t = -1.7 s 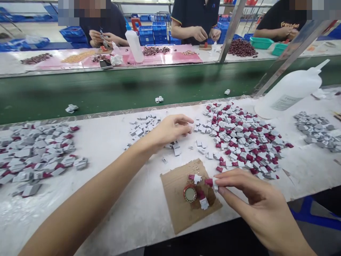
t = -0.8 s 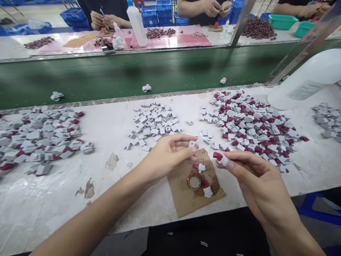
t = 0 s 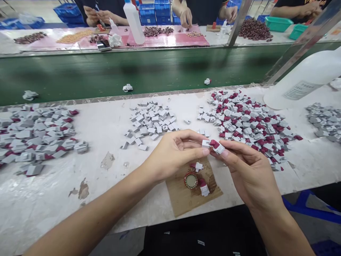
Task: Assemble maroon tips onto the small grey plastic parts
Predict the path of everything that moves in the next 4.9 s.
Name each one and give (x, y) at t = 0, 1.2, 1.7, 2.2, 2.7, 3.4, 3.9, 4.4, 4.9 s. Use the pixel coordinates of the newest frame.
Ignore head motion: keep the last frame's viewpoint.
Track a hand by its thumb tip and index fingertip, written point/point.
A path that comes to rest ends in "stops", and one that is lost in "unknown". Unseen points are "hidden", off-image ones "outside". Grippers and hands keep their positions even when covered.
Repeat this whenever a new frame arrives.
grey part with maroon tip: (216, 146) hidden (147, 80) stops
grey part with maroon tip: (207, 81) (191, 73) (224, 133) (214, 168) (196, 185) (224, 149) (214, 151) (181, 90) (168, 82)
grey part with maroon tip: hidden (241, 73) (241, 73) (241, 73) (241, 73) (241, 73) (241, 73) (241, 73) (191, 79)
small grey plastic cap: hidden hidden hidden (188, 124) (183, 144) (204, 144) (207, 145) hidden hidden
left hand: (216, 151)/(209, 144) (179, 98)/(180, 87) (196, 108)/(198, 109) (188, 121)/(192, 120) (191, 145)/(187, 144) (219, 154)/(209, 146) (218, 153)/(211, 147) (184, 97)/(181, 97) (173, 86)/(170, 80)
right hand: (221, 149)/(221, 142) (189, 80)/(188, 72) (224, 143)/(220, 137) (216, 174)/(214, 169) (206, 184)/(200, 185) (226, 149)/(229, 141) (217, 149)/(218, 143) (201, 94)/(198, 86) (196, 80)/(195, 81)

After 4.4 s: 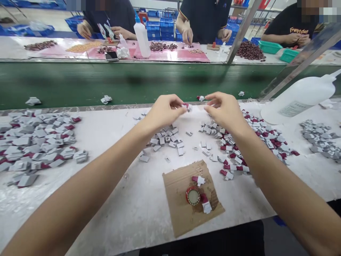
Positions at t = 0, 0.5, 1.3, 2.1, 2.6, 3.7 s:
grey part with maroon tip: (187, 107) (173, 96) (165, 98) stops
grey part with maroon tip: (200, 98) (193, 93) (235, 162) (207, 205) (230, 190) (216, 161)
small grey plastic cap: hidden hidden hidden (197, 139) (202, 153) (205, 156)
left hand: (188, 111)/(185, 111) (176, 99)/(174, 94) (224, 158)/(221, 157) (202, 144)/(200, 136) (205, 160)/(209, 155) (216, 165)/(213, 159)
right hand: (204, 109)/(201, 101) (199, 95)/(198, 97) (226, 160)/(226, 161) (212, 203)/(208, 208) (227, 182)/(229, 180) (216, 158)/(219, 156)

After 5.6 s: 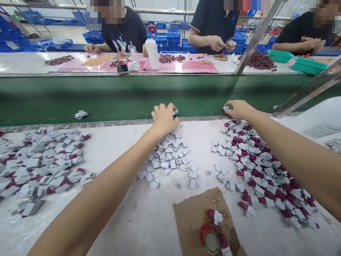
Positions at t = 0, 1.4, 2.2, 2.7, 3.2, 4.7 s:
grey part with maroon tip: (175, 111) (93, 122) stops
grey part with maroon tip: (226, 108) (296, 221) (276, 249) outside outside (227, 186)
small grey plastic cap: hidden hidden (206, 195) (205, 199) (225, 198) (216, 175)
left hand: (176, 119)/(176, 113) (179, 131)/(178, 134) (213, 201)/(207, 194) (209, 197)/(209, 194) (235, 210)/(230, 198) (221, 183)/(224, 173)
right hand: (220, 109)/(221, 106) (286, 197)/(269, 188) (265, 232)/(259, 218) outside (261, 225)/(263, 221) (226, 181)/(225, 180)

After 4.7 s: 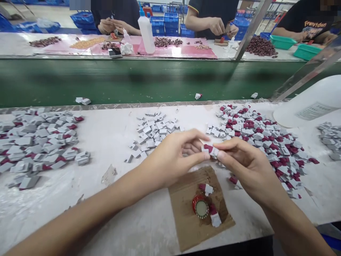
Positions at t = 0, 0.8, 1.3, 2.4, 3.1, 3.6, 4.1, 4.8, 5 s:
grey part with maroon tip: (211, 150) (175, 93) (11, 106) stops
grey part with maroon tip: (198, 96) (191, 92) (218, 120) (229, 228) (218, 229) (222, 222) (258, 184) (242, 178) (229, 176)
small grey plastic cap: hidden hidden hidden hidden hidden hidden (214, 159) (221, 165) (213, 165)
left hand: (210, 156)/(213, 147) (176, 96)/(174, 94) (215, 121)/(217, 119) (174, 165)/(183, 159) (186, 156)/(188, 154) (191, 165)/(192, 161) (228, 171)/(220, 160) (228, 173)/(227, 170) (220, 173)/(221, 172)
right hand: (214, 153)/(213, 152) (189, 100)/(189, 93) (213, 131)/(219, 121) (229, 221)/(225, 218) (222, 223)/(215, 223) (224, 216)/(220, 213) (246, 174)/(245, 166) (233, 173)/(233, 168) (222, 173)/(221, 169)

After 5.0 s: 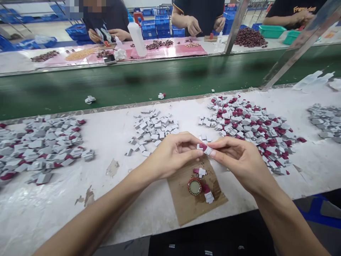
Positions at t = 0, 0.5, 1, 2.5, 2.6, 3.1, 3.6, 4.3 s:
grey part with maroon tip: (206, 149) (140, 87) hidden (120, 96) stops
grey part with maroon tip: (161, 95) (148, 95) (191, 79) (207, 185) (207, 186) (202, 190) (200, 191) (220, 154)
small grey plastic cap: hidden hidden hidden hidden (166, 135) (178, 152) (181, 158) (195, 148)
left hand: (206, 154)/(207, 153) (137, 88)/(135, 87) unknown
right hand: (205, 152)/(207, 150) (150, 91)/(149, 89) (187, 78)/(187, 79) (216, 187)/(213, 185) (215, 189)/(212, 186) (211, 191)/(206, 190) (209, 193)/(203, 195) (223, 156)/(218, 149)

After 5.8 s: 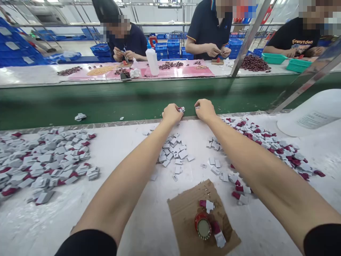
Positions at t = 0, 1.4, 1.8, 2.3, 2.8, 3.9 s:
grey part with maroon tip: (182, 110) (159, 132) stops
grey part with maroon tip: (197, 107) (227, 252) (221, 250) (242, 203) (241, 198) (186, 106)
small grey plastic cap: hidden hidden (181, 165) (212, 181) (223, 188) hidden
left hand: (181, 115)/(181, 109) (177, 166)/(176, 167) (184, 168)/(182, 167) (220, 191)/(215, 180) (231, 199)/(227, 188) (190, 106)/(187, 106)
right hand: (190, 103)/(192, 101) (229, 243)/(224, 246) (224, 239)/(216, 244) (246, 205)/(243, 199) (245, 200)/(243, 193) (234, 138)/(231, 138)

